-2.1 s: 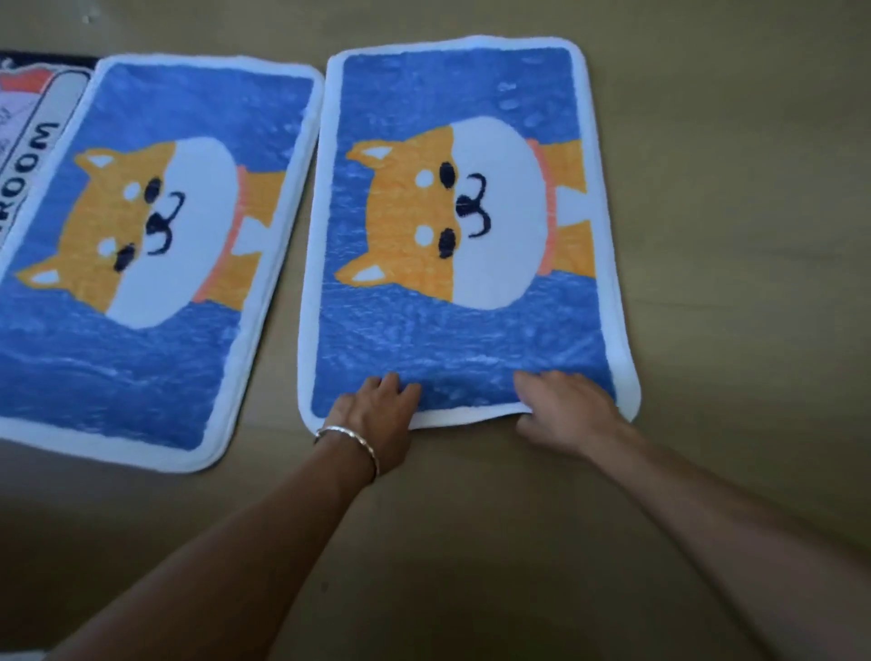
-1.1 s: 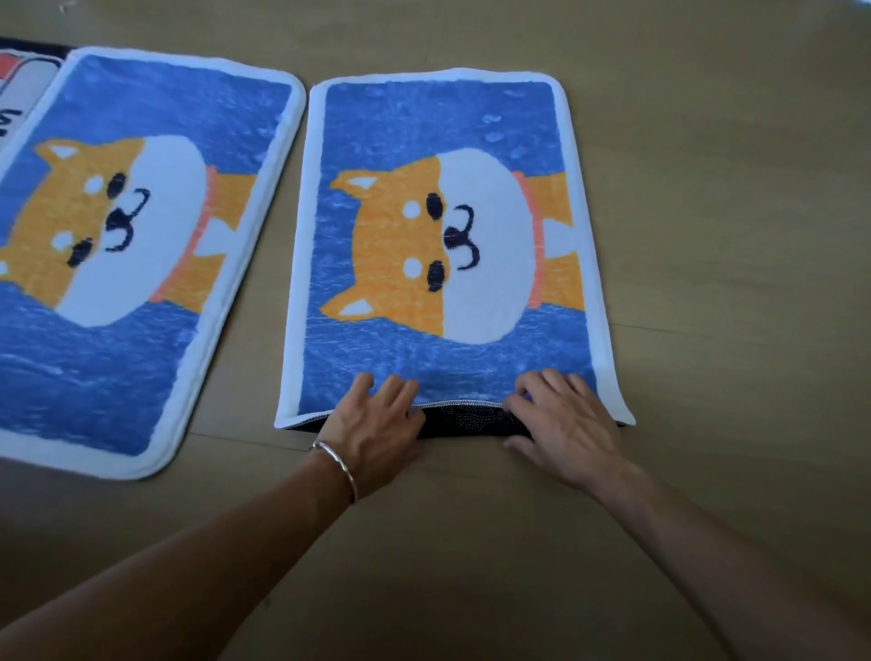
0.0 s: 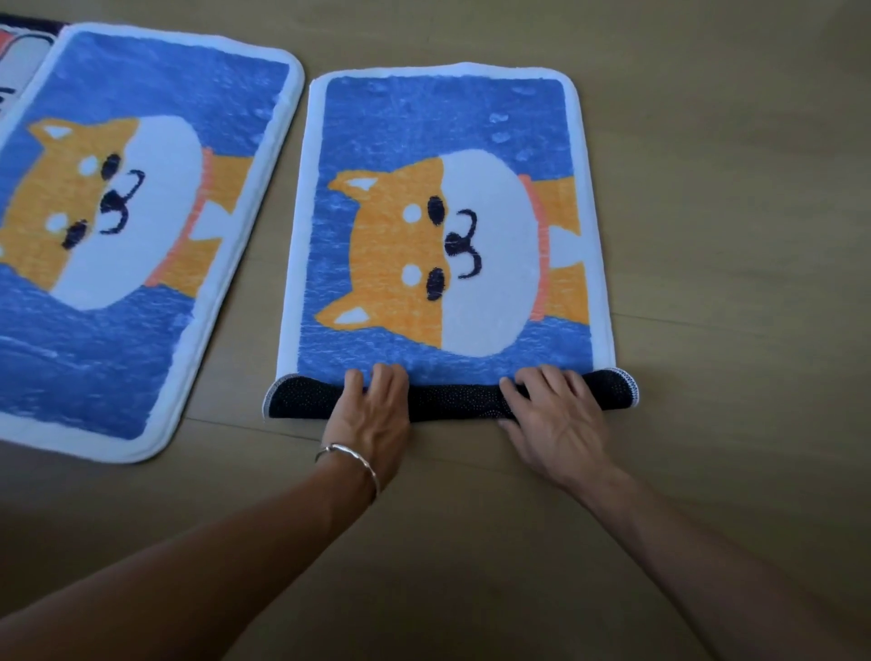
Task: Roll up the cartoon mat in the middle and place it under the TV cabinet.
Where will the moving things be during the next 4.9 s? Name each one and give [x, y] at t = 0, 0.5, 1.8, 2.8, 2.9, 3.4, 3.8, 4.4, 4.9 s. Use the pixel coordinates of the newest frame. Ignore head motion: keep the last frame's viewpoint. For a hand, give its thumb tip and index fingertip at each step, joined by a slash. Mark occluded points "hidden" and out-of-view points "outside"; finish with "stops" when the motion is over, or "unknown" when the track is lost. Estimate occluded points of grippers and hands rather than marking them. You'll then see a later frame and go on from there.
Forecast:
blue shiba dog mat: [449, 245] [450, 272] [451, 303] [448, 321] [447, 320] [442, 335] [443, 336] [442, 357] [443, 362]
left hand: [395, 402]/[401, 365] [399, 403]/[408, 374] [392, 414]/[423, 389] [424, 444]/[443, 385] [426, 439]/[437, 394] [424, 437]/[432, 402] [436, 445]/[437, 396] [433, 455]/[434, 413] [438, 454]/[436, 407]
right hand: [508, 435]/[518, 393] [497, 400]/[514, 383] [485, 451]/[466, 384] [469, 432]/[466, 401] [474, 437]/[465, 402] [465, 446]/[459, 413] [463, 440]/[457, 408] [464, 463]/[462, 431] [470, 466]/[466, 417]

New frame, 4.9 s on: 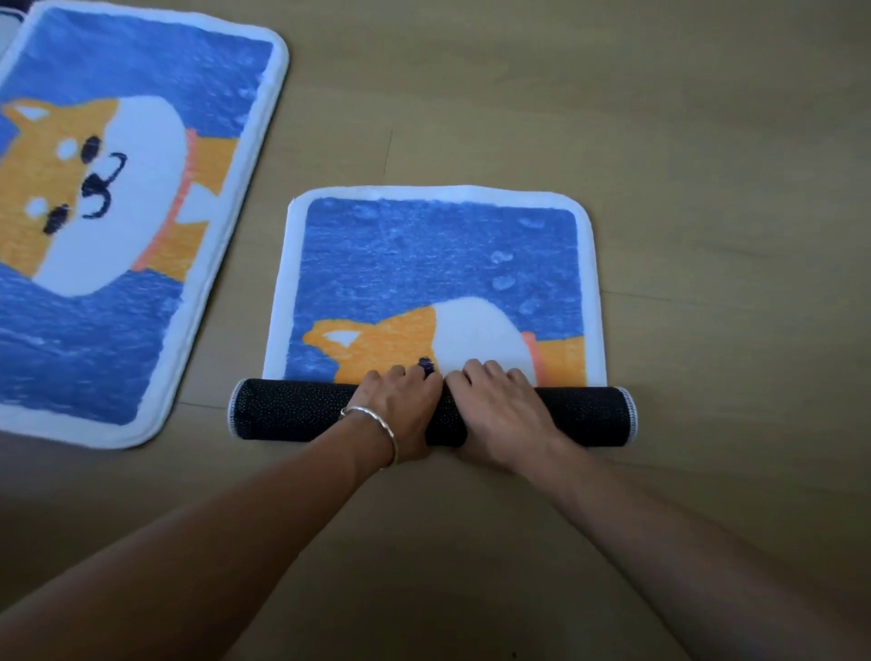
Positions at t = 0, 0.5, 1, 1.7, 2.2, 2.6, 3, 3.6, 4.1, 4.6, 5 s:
blue shiba dog mat: [435, 341] [432, 345] [430, 351] [440, 374] [438, 378] [437, 396] [438, 413] [431, 492] hidden hidden hidden
left hand: [432, 431]/[429, 386] [438, 429]/[432, 391] [438, 430]/[434, 382] [437, 428]/[440, 371] [437, 416]/[434, 360] [427, 456]/[432, 360] [439, 464]/[453, 362] [431, 538]/[435, 448] unknown
right hand: [464, 442]/[459, 394] [471, 446]/[471, 400] [469, 416]/[459, 380] [458, 437]/[459, 383] [458, 424]/[459, 345] [461, 433]/[461, 381] [453, 460]/[459, 384] [443, 548]/[479, 473] unknown

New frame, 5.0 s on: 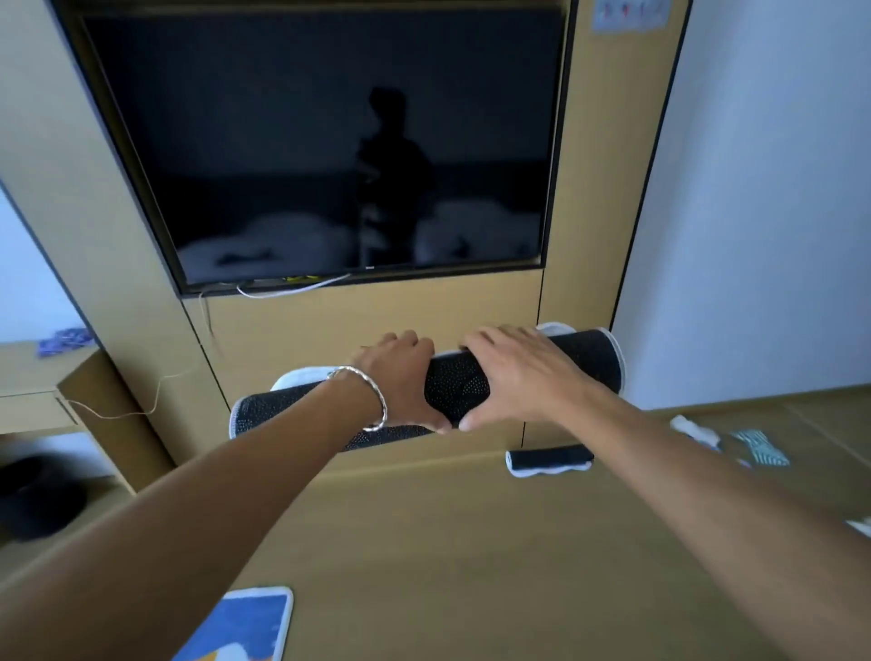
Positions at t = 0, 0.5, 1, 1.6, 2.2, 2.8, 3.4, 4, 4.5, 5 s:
blue shiba dog mat: [438, 393] [406, 284] [473, 247] [507, 292] [492, 343] [489, 415] [479, 490] [458, 506] [455, 493] [451, 491]
left hand: [453, 425]/[430, 362] [408, 230]/[381, 261] [453, 199]/[463, 227] [493, 287]/[508, 220] [492, 309]/[493, 283] [493, 363]/[492, 350] [487, 444]/[485, 425] [460, 481]/[458, 463] [452, 481]/[453, 462] [471, 462]/[472, 464]
right hand: [454, 426]/[460, 349] [402, 282]/[414, 259] [486, 269]/[485, 204] [543, 271]/[534, 240] [530, 304]/[522, 280] [539, 363]/[527, 352] [525, 440]/[514, 429] [495, 475]/[486, 462] [494, 476]/[485, 461] [493, 457]/[493, 458]

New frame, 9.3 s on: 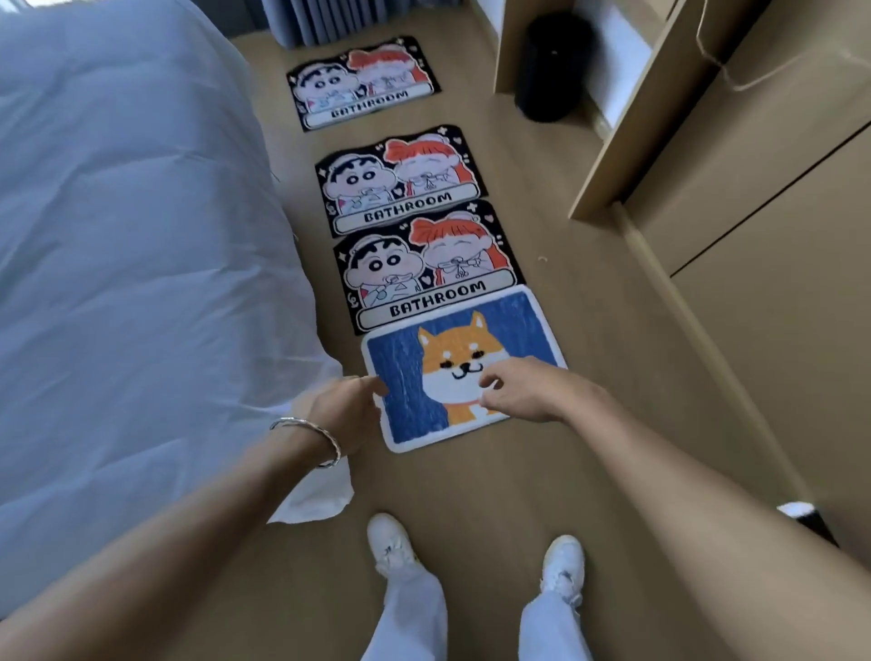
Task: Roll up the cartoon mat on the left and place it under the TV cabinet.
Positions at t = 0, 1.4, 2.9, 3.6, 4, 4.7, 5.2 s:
blue shiba dog mat: [463, 368] [466, 369] [534, 402] stops
left hand: [377, 389]/[390, 380] [428, 441]/[424, 430] [506, 501]/[511, 481] [495, 467]/[501, 460] [502, 481]/[496, 479] [506, 473]/[502, 465] [493, 480]/[497, 474]
right hand: [484, 392]/[478, 379] [489, 424]/[486, 417] [547, 500]/[543, 491] [533, 480]/[536, 474] [532, 501]/[538, 487] [534, 481]/[535, 478] [538, 494]/[542, 485]

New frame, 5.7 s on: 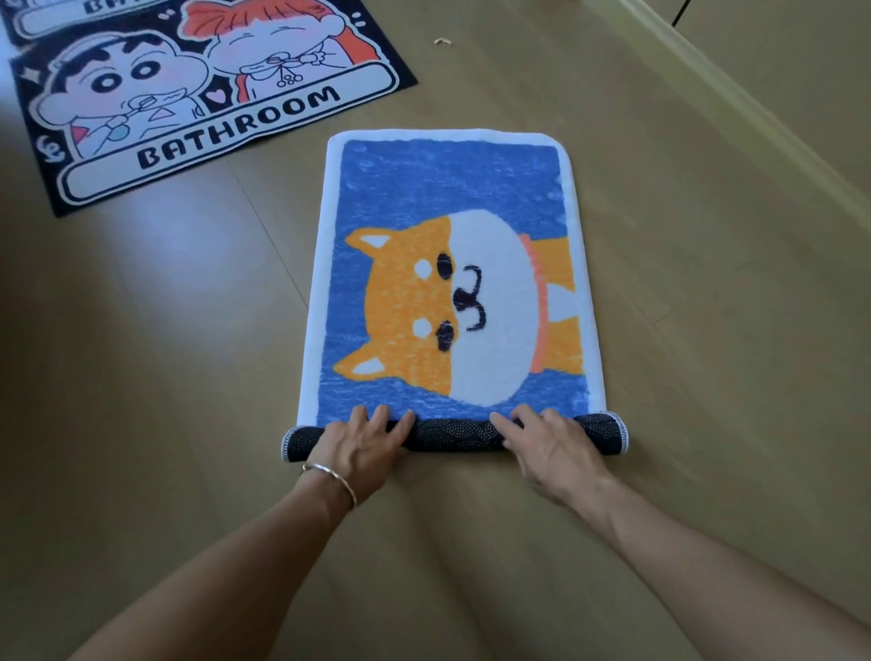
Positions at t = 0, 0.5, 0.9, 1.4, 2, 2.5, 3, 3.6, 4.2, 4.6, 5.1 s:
blue shiba dog mat: [455, 301] [455, 308] [454, 307] [448, 325] [441, 350] [435, 355] [430, 368] [437, 373] [435, 390] [434, 401] [435, 401]
left hand: [399, 437]/[412, 396] [403, 455]/[399, 422] [388, 431]/[397, 414] [420, 427]/[405, 425] [423, 472]/[425, 435] [427, 468]/[421, 431] [427, 474]/[426, 435] [419, 468]/[438, 417] [422, 466]/[424, 434] [425, 475]/[424, 435] [429, 456]/[422, 420]
right hand: [506, 441]/[493, 411] [540, 474]/[510, 436] [524, 455]/[509, 421] [503, 439]/[480, 396] [484, 485]/[458, 434] [480, 468]/[455, 428] [478, 466]/[460, 435] [476, 470]/[462, 437] [456, 488]/[455, 428] [457, 477]/[449, 435] [467, 466]/[456, 429]

